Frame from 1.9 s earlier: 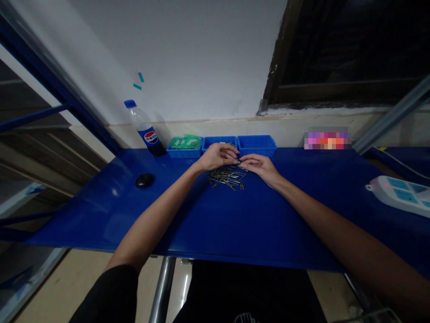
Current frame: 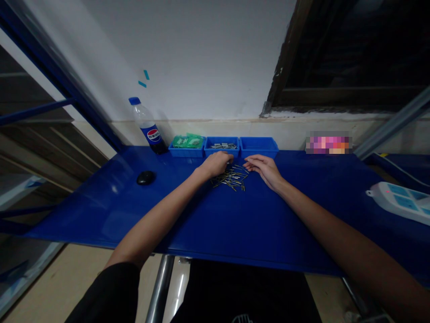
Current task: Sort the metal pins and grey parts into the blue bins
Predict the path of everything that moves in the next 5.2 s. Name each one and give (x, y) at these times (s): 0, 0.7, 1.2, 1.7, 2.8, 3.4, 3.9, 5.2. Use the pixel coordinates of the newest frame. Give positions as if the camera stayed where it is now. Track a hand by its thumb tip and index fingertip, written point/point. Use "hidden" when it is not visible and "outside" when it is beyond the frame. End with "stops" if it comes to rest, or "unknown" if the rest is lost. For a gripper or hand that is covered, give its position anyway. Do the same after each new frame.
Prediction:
thin metal pin: hidden hidden hidden hidden hidden (232, 155) (240, 159) hidden
left hand: (225, 163)/(232, 164) (238, 157)/(240, 155) (230, 147)/(233, 139) (225, 157)/(238, 156) (211, 166)/(221, 166) (228, 157)/(229, 152) (228, 163)/(232, 159) (225, 158)/(230, 159)
right hand: (247, 160)/(246, 160) (247, 160)/(245, 161) (247, 160)/(245, 161) (246, 161)/(244, 162) (245, 160)/(244, 162) (241, 164)/(240, 160) (244, 160)/(245, 159) (256, 153)/(253, 152)

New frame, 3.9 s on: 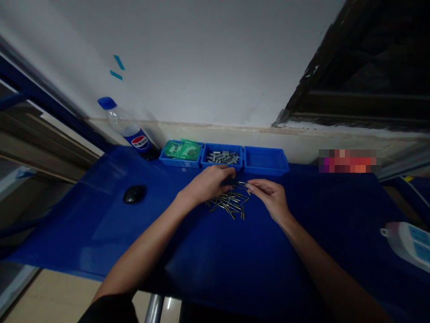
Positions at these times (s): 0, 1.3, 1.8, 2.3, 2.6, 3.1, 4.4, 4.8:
thin metal pin: hidden hidden hidden hidden hidden (236, 175) (257, 158) hidden
left hand: (228, 187)/(233, 181) (225, 180)/(231, 181) (240, 177)/(245, 170) (214, 181)/(221, 183) (217, 178)/(223, 183) (227, 176)/(231, 176) unknown
right hand: (248, 186)/(248, 183) (262, 178)/(259, 174) (248, 177)/(247, 174) (254, 163)/(251, 160) (249, 169)/(244, 165) (245, 176)/(240, 171) (260, 164)/(258, 162) (258, 165)/(255, 164)

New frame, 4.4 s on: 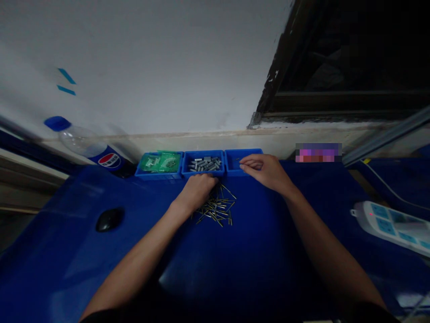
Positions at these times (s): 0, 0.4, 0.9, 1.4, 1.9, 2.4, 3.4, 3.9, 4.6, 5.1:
thin metal pin: hidden hidden (221, 179) (226, 176) (239, 166) hidden hidden hidden hidden hidden
thin metal pin: hidden hidden hidden hidden hidden hidden (231, 178) (241, 164) hidden hidden
right hand: (241, 167)/(239, 165) (239, 168)/(236, 168) (235, 175)/(231, 173) (231, 182)/(229, 178) (241, 169)/(239, 167) (242, 171)/(238, 167) (234, 182)/(231, 177) (241, 167)/(240, 166) (240, 171)/(236, 168) (233, 182)/(229, 178)

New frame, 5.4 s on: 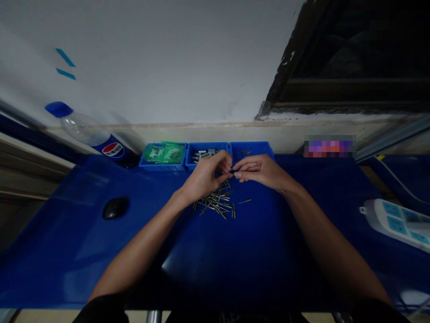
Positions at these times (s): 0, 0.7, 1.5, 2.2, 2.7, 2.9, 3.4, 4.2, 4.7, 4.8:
thin metal pin: (233, 172) (250, 154) hidden hidden hidden hidden hidden hidden hidden hidden
left hand: (232, 175)/(231, 168) (213, 179)/(219, 183) (229, 170)/(230, 169) (229, 171)/(229, 168) (211, 184)/(218, 183) (212, 183)/(219, 185) (222, 167)/(231, 165) (225, 171)/(231, 164) (220, 183)/(226, 184) (220, 181)/(226, 184)
right hand: (235, 177)/(232, 173) (253, 156)/(250, 154) (238, 176)/(237, 172) (237, 172)/(238, 169) (260, 153)/(257, 151) (255, 156)/(251, 153) (241, 167)/(239, 164) (238, 168)/(237, 166) (258, 155)/(255, 149) (255, 156)/(251, 151)

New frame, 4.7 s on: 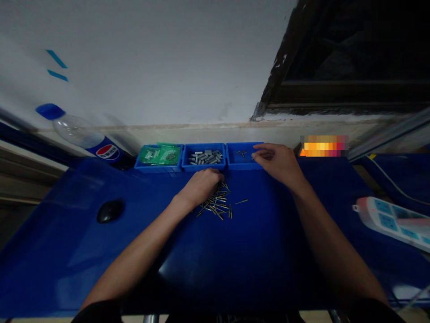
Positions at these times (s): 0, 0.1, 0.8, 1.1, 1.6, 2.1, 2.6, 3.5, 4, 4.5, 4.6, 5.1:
thin metal pin: hidden hidden hidden hidden hidden hidden hidden (227, 169) (244, 157) hidden hidden hidden
left hand: (216, 183)/(223, 185) (216, 182)/(223, 185) (221, 169)/(228, 168) (224, 168)/(227, 163) (226, 169)/(225, 162) (218, 181)/(227, 176) (216, 181)/(223, 183) (222, 172)/(223, 167) (218, 180)/(224, 178) unknown
right hand: (254, 155)/(251, 149) (251, 157)/(247, 151) (238, 168)/(237, 165) (232, 177)/(233, 171) (232, 171)/(232, 167) (250, 155)/(248, 155) (248, 158)/(245, 156) (233, 174)/(228, 168) (246, 159)/(243, 158) (242, 163)/(236, 160) (240, 164)/(236, 161) (234, 172)/(232, 165)

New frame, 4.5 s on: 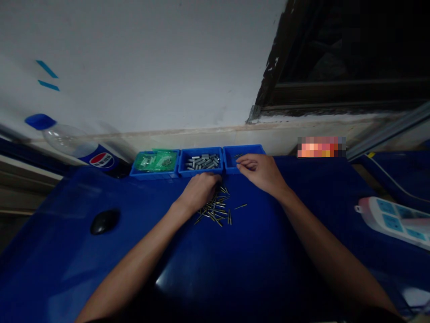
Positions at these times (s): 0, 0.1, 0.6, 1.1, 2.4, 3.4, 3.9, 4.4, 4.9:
right hand: (239, 166)/(234, 164) (238, 167)/(233, 165) (231, 176)/(229, 169) (228, 178)/(227, 174) (238, 166)/(235, 164) (244, 163)/(242, 160) (238, 165)/(236, 164) (232, 177)/(230, 171) (230, 175)/(230, 172)

